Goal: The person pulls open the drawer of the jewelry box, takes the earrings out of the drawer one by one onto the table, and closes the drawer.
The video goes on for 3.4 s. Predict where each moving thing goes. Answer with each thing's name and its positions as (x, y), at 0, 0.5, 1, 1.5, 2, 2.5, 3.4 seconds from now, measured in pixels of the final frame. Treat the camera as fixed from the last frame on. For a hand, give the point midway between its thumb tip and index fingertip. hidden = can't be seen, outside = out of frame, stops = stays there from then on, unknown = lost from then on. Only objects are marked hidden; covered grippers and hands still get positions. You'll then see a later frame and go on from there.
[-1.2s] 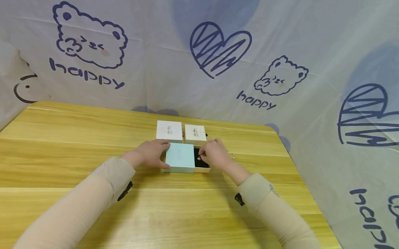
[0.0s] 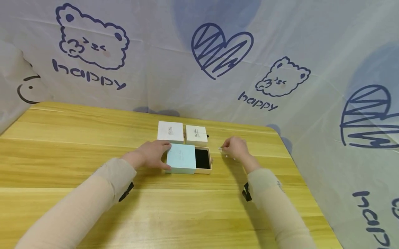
right hand: (220, 147) (220, 148) (220, 147) (207, 154) (205, 156) (199, 156) (194, 155)

